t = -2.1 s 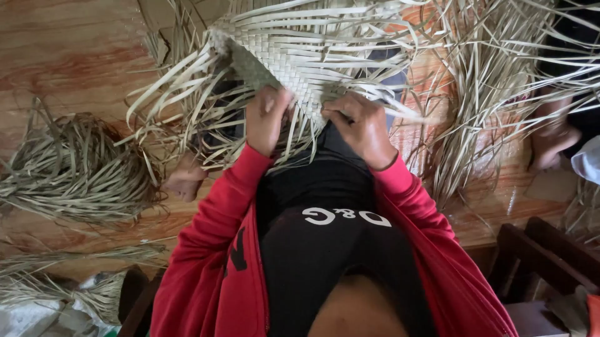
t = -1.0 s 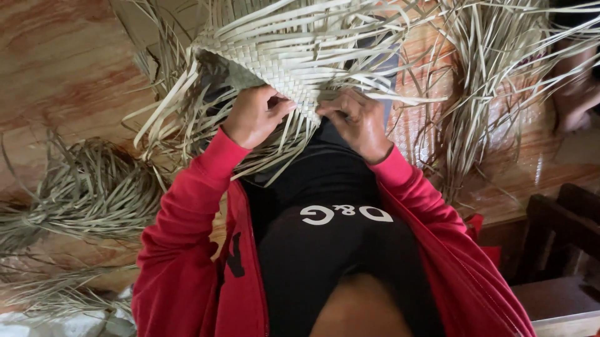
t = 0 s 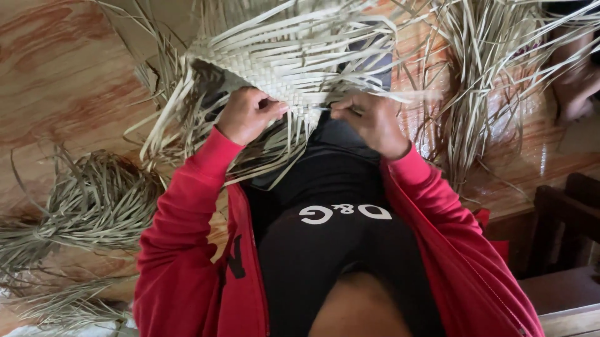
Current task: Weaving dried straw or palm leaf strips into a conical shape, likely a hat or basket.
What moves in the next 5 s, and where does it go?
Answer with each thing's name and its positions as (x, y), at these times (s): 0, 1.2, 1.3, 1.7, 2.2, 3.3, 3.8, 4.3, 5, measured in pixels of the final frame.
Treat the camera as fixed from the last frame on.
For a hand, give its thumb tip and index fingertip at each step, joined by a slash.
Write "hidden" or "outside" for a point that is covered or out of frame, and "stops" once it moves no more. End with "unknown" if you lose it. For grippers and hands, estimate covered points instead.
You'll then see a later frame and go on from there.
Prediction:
partly woven palm leaf basket: (274, 62) (269, 53) (268, 53) (265, 57) (266, 57) (271, 32) (269, 29) (271, 29) (260, 33)
thin metal weaving needle: (322, 109) (337, 105) (342, 105) (390, 119) hidden hidden hidden hidden hidden
left hand: (288, 109)/(279, 117) (301, 99)/(289, 114) (294, 100)/(288, 110) (292, 101)/(282, 98) (288, 110)/(283, 115) (301, 76)/(293, 73) (287, 79)/(279, 77) (287, 85)/(271, 70) (272, 97)/(279, 97)
right hand: (331, 111)/(333, 109) (349, 112)/(352, 105) (354, 113)/(357, 106) (398, 126)/(399, 118) (404, 127)/(406, 121) (403, 129)/(403, 123) (439, 129)/(440, 124) (440, 116)/(435, 117) (304, 95)/(313, 85)

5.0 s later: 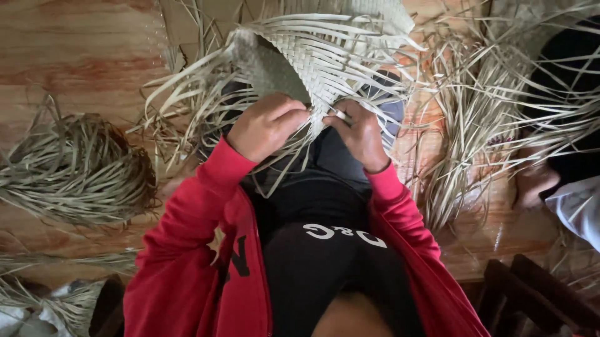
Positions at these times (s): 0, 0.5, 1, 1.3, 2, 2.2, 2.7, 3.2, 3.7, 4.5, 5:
partly woven palm leaf basket: (305, 58) (298, 56) (286, 63) (285, 60) (285, 60) (280, 64) (293, 70) (290, 72) (281, 71) (283, 78) (285, 80)
left hand: (301, 111)/(305, 114) (285, 98)/(286, 95) (268, 103)/(265, 89) (296, 112)/(288, 109) (289, 104)/(281, 95) (276, 94)/(281, 103) (292, 107)/(294, 118) (292, 105)/(285, 125) (289, 110)/(279, 126) (291, 120)/(279, 135) (294, 120)/(277, 141)
right hand: (321, 121)/(330, 115) (314, 125)/(322, 122) (307, 132)/(314, 132) (309, 130)/(315, 131) (324, 140)/(330, 137) (330, 138)/(339, 135) (331, 141)/(338, 138) (329, 142)/(322, 138) (330, 141)/(321, 137) (329, 134)/(319, 132) (327, 137)/(317, 135)

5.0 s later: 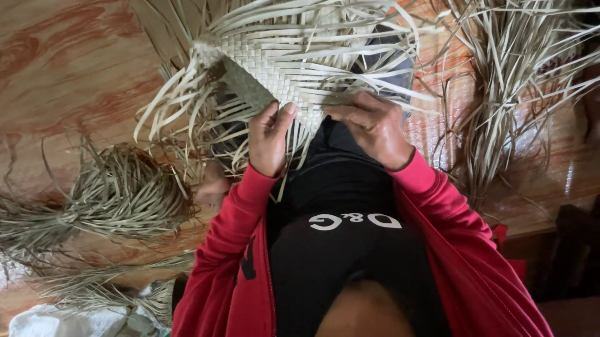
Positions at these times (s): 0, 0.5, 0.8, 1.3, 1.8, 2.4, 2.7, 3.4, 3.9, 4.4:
partly woven palm leaf basket: (272, 66) (272, 68) (273, 68) (273, 69) (271, 70) (274, 67) (273, 67) (282, 47) (279, 48) (284, 54)
thin metal weaving needle: (315, 108) (311, 108) (312, 110) (312, 113) (310, 113) (310, 111) (308, 112) (312, 90) (311, 93) (312, 100)
left hand: (295, 104)/(284, 132) (294, 113)/(294, 129) (295, 116)/(299, 117) (289, 113)/(295, 119) (287, 114)/(292, 119) (278, 111)/(287, 117) (289, 122)/(299, 123) (119, 305)/(126, 293) (273, 134)/(279, 129) (297, 102)/(294, 98)
right hand: (336, 111)/(324, 113) (335, 107)/(320, 108) (347, 110)/(321, 113) (336, 114)/(325, 114) (329, 116)/(324, 115) (322, 118)/(327, 111) (320, 115)/(323, 108) (324, 99)/(329, 93) (320, 100)/(327, 94) (322, 105)/(328, 100)

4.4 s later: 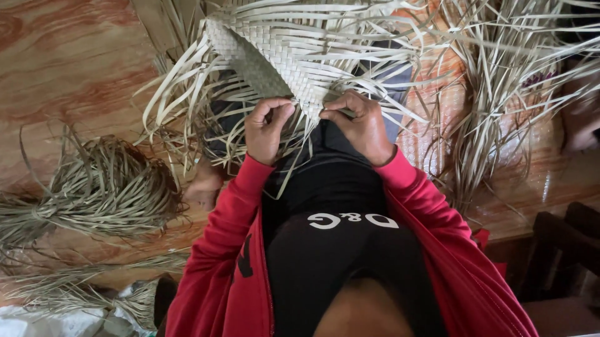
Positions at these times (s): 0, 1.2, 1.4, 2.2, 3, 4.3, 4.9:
partly woven palm leaf basket: (283, 58) (310, 52) (303, 56) (297, 56) (282, 46) (267, 33) (255, 51)
left hand: (293, 107)/(291, 102) (307, 120)/(299, 117) (311, 118)/(299, 118) (312, 116)/(292, 122) (283, 118)/(277, 109) (260, 76)/(264, 74) (264, 91)/(253, 90)
right hand: (318, 111)/(325, 107) (328, 126)/(335, 120) (330, 126)/(338, 117) (343, 123)/(334, 123) (322, 114)/(323, 107) (357, 130)/(358, 127) (410, 157)/(408, 160)

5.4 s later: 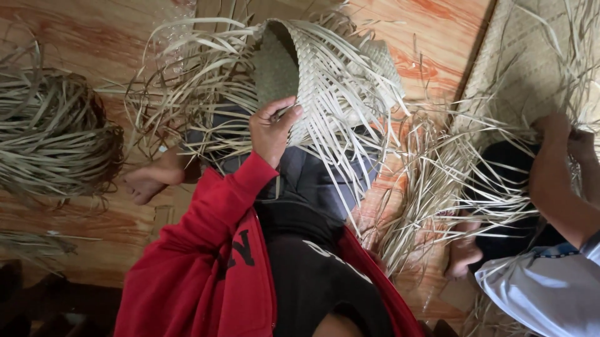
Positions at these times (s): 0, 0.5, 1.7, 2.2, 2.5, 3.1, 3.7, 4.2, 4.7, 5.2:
partly woven palm leaf basket: (315, 77) (316, 75) (334, 91) (332, 95) (333, 96) (329, 98) (330, 101) (334, 101) (325, 103) (318, 107)
thin metal weaving needle: hidden hidden (341, 149) (338, 147) (340, 146) (339, 147) (338, 149) (340, 150) (333, 151) (330, 157)
left hand: (307, 109)/(296, 98) (309, 105)/(303, 97) (321, 115)/(319, 125) (338, 143)/(326, 139) (329, 143)/(323, 146) (319, 139)/(322, 139) (328, 149)/(315, 157) (329, 147)/(322, 157) (320, 140)/(320, 140) (319, 155)/(322, 149)
right hand: (365, 252)/(365, 247) (369, 248)/(366, 245) (350, 160)/(346, 156) (347, 157)/(344, 152) (355, 161)/(348, 156) (352, 160)/(345, 156) (348, 158)/(341, 154) (357, 164)/(344, 157) (343, 160)/(341, 158) (335, 166)/(338, 161)

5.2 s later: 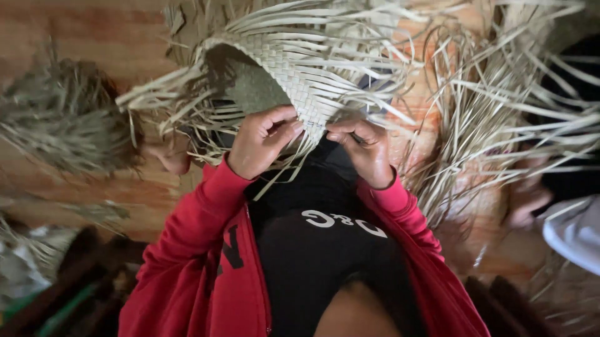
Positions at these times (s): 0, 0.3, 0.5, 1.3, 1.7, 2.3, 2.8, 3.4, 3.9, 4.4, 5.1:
partly woven palm leaf basket: (291, 67) (280, 74) (274, 67) (304, 52) (308, 43) (306, 41) (300, 45) (302, 38) (300, 54) (296, 63) (284, 64)
thin metal weaving needle: (318, 124) hidden hidden hidden hidden hidden hidden hidden (300, 124) (300, 130) (297, 130)
left hand: (298, 126)/(303, 118) (302, 138)/(303, 129) (298, 136)/(300, 121) (291, 113)/(295, 106) (297, 106)/(293, 111) (285, 110)/(297, 116) (239, 134)/(242, 133) (145, 165)/(153, 155) (287, 124)/(287, 123) (288, 118)/(289, 115) (284, 103)/(276, 94)
right hand: (325, 134)/(327, 128) (327, 135)/(331, 129) (320, 142)/(327, 131) (303, 138)/(318, 133) (307, 133)/(321, 129) (311, 128)/(322, 122) (306, 113)/(318, 111) (310, 107)/(324, 106) (308, 138)/(320, 134) (308, 141)/(319, 136) (308, 139)/(312, 140)

